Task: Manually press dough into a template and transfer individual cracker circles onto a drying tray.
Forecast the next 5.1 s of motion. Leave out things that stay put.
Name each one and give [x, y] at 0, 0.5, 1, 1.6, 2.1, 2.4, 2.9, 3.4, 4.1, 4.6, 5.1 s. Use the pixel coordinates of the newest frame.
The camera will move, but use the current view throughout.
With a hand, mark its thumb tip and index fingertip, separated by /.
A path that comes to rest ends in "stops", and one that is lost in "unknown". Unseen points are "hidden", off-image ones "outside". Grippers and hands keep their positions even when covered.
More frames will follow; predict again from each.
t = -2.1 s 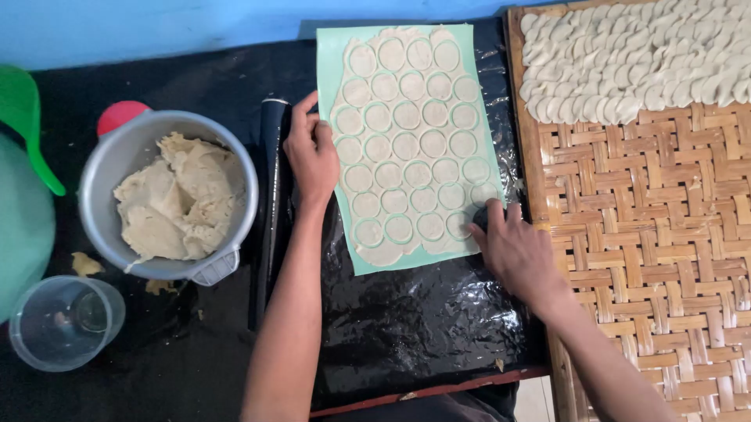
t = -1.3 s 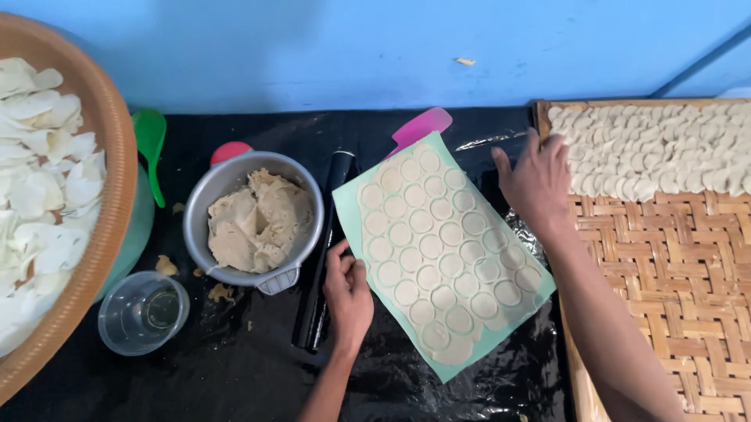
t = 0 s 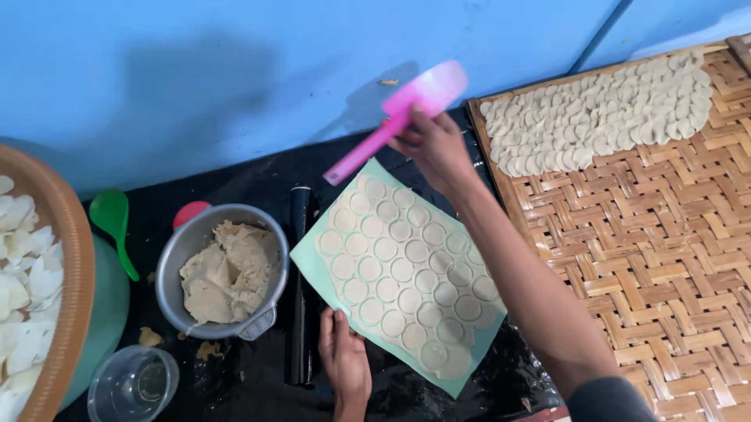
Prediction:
green plastic sheet with cut dough: [399, 277] [409, 222] [459, 235] [475, 248] [474, 245] [475, 245] [477, 245] [464, 248] [489, 262] [497, 266] [508, 268]
pink spatula: [401, 117] [572, 199] [548, 231] [477, 239] [474, 240] [472, 242] [465, 244] [485, 237] [614, 181] [623, 185] [516, 236]
dough circle: [356, 291] [346, 226] [402, 213] [415, 230] [413, 229] [414, 230] [416, 229] [443, 210] [593, 147] [595, 153] hidden
dough circle: [344, 266] [342, 196] [404, 188] [417, 205] [415, 203] [416, 204] [418, 204] [414, 203] [431, 208] [443, 209] [447, 223]
dough circle: [330, 243] [337, 165] [407, 163] [420, 178] [418, 176] [418, 177] [421, 177] [417, 178] [437, 184] [452, 184] [451, 198]
dough circle: [345, 220] [364, 144] [431, 154] [443, 169] [441, 167] [441, 168] [445, 168] [441, 168] [461, 176] [477, 178] [476, 188]
dough circle: [360, 204] [393, 127] [454, 150] [466, 165] [463, 163] [464, 163] [466, 164] [464, 163] [484, 170] [502, 176] [501, 184]
dough circle: [374, 189] [425, 113] [477, 146] [486, 161] [486, 159] [486, 160] [488, 159] [487, 160] [509, 167] [526, 175] [525, 180]
dough circle: hidden [457, 140] [482, 163] [507, 186] [506, 184] [506, 184] [509, 184] [507, 185] [529, 192] [544, 202] [547, 206]
dough circle: hidden [428, 149] [456, 168] [484, 187] [483, 186] [483, 185] [485, 186] [484, 187] [506, 192] [520, 201] [522, 206]
dough circle: hidden [465, 169] [488, 190] [511, 210] [509, 206] [509, 207] [511, 207] [509, 209] [530, 215] [543, 226] [547, 231]
left hand: [337, 314]/[346, 302] [321, 240]/[333, 229] [376, 220]/[385, 210] [381, 232]/[391, 210] [382, 232]/[389, 209] [383, 233]/[390, 208] [386, 232]/[392, 208] [384, 229]/[388, 211] [405, 229]/[412, 216] [413, 227]/[422, 216] [412, 223]/[426, 211]
right hand: [417, 106]/[404, 103] [570, 215]/[556, 195] [559, 243]/[558, 244] [497, 258]/[496, 225] [485, 262]/[495, 267] [482, 261]/[493, 267] [478, 259]/[483, 266] [503, 255]/[503, 278] [624, 197]/[619, 210] [632, 199]/[637, 210] [530, 262]/[540, 259]

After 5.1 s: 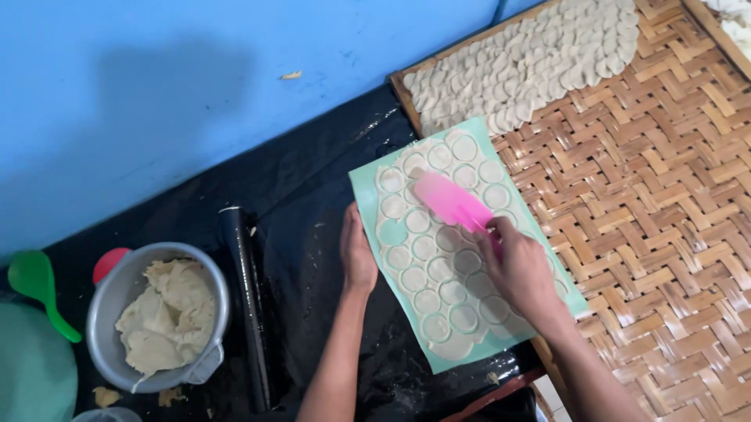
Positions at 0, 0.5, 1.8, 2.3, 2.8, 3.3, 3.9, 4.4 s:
green plastic sheet with cut dough: [460, 244] [465, 248] [468, 253] stops
pink spatula: [464, 209] [456, 219] [514, 185] [579, 142] [591, 140] [462, 202] [455, 203] [452, 204]
dough circle: [393, 206] [399, 209] [471, 150] [553, 111] [544, 114] hidden hidden hidden
left hand: [354, 214]/[368, 198] [362, 215]/[375, 200] [364, 218]/[379, 199] stops
right hand: [478, 236]/[490, 230] [467, 242]/[483, 243] [533, 212]/[521, 224] [585, 162]/[577, 180] [592, 166]/[603, 173] [476, 230]/[487, 226] [466, 223]/[475, 223] [467, 226]/[466, 243]

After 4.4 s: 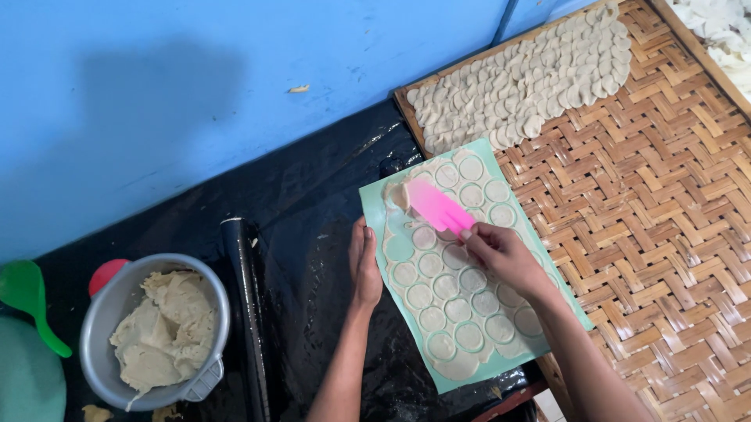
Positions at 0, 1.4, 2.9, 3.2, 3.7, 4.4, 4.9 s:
pink spatula: [448, 215] [595, 151] [472, 201] [469, 201] [481, 194] [589, 143] [607, 142]
dough circle: [399, 195] [546, 122] hidden hidden hidden hidden hidden
dough circle: hidden [425, 184] [423, 185] [424, 185] [438, 177] [562, 116] [559, 118]
right hand: [464, 236]/[463, 253] [598, 173]/[606, 182] [483, 223]/[492, 223] [482, 224]/[489, 230] [498, 222]/[496, 240] [589, 163]/[583, 181] [604, 166]/[613, 177]

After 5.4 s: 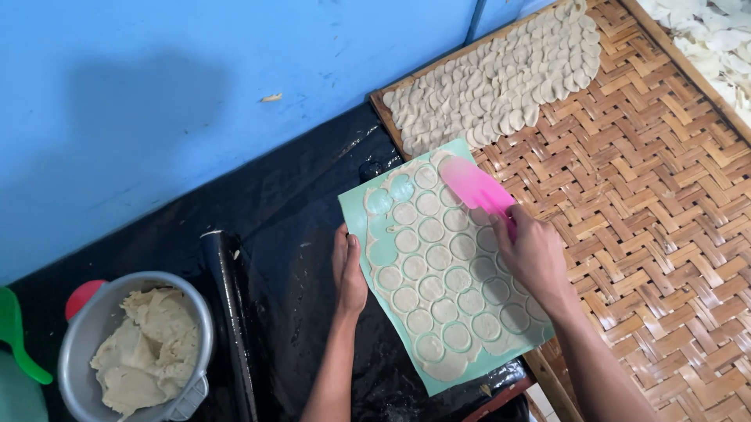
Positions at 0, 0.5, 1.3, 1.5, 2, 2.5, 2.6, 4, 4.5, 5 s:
pink spatula: [483, 193] [476, 197] [493, 176] [549, 150] [569, 125] [584, 124] [575, 129] [487, 188] [562, 145] [578, 124]
dough circle: [426, 177] [424, 179] [463, 147] [530, 116] [550, 98] [542, 105] [542, 105] hidden hidden hidden
dough circle: hidden hidden hidden [450, 168] [451, 165] [451, 166] [449, 169] [445, 169] [544, 112] [558, 93]
right hand: [495, 217]/[507, 220] [485, 220]/[495, 221] [504, 203]/[495, 216] [551, 174]/[545, 191] [572, 143]/[563, 160] [591, 153]/[593, 157] [586, 160]/[592, 152] [506, 215]/[507, 220] [568, 175]/[556, 181] [585, 146]/[580, 151]

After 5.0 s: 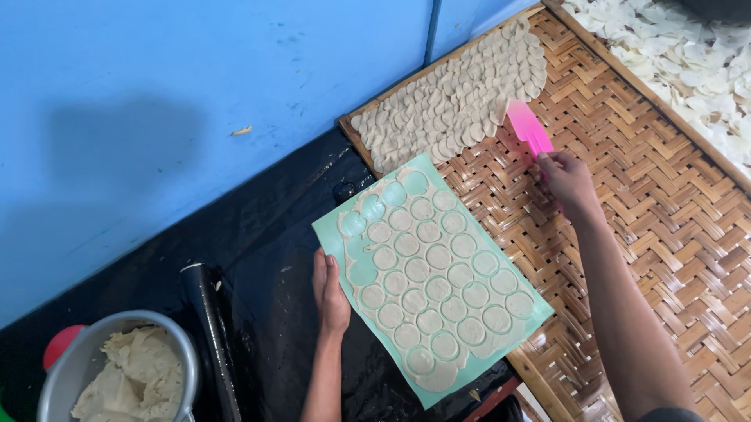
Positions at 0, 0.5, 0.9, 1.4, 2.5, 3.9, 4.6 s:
pink spatula: [533, 134] [550, 136] [499, 209] [502, 207] [481, 212] [555, 132] [474, 215]
dough circle: [444, 200] [443, 201] [444, 201] [444, 202] [441, 198] [516, 110] [516, 110]
right hand: [541, 154]/[538, 158] [556, 168]/[568, 162] [510, 237]/[523, 226] [515, 235]/[523, 223] [507, 236]/[502, 236] [560, 162]/[568, 155] [493, 236]/[499, 226]

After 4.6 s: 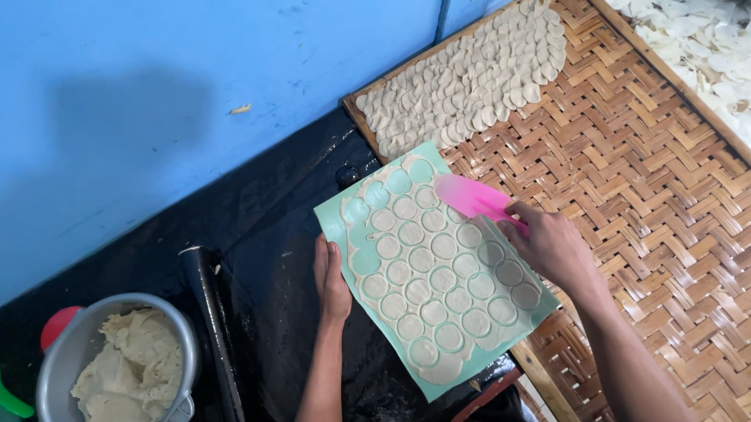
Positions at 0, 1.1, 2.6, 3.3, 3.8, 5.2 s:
pink spatula: [483, 202] [576, 122] [512, 215] [496, 219] [565, 134] [484, 206]
dough circle: [427, 197] [544, 93] [539, 86] [539, 86] [539, 86] hidden
dough circle: hidden [464, 211] [457, 211] [454, 208] [542, 106] [546, 82]
right hand: [502, 223]/[509, 213] [577, 151]/[577, 155] [530, 240]/[538, 228] [524, 245]/[518, 248] [573, 166]/[569, 169] [507, 231]/[511, 216]

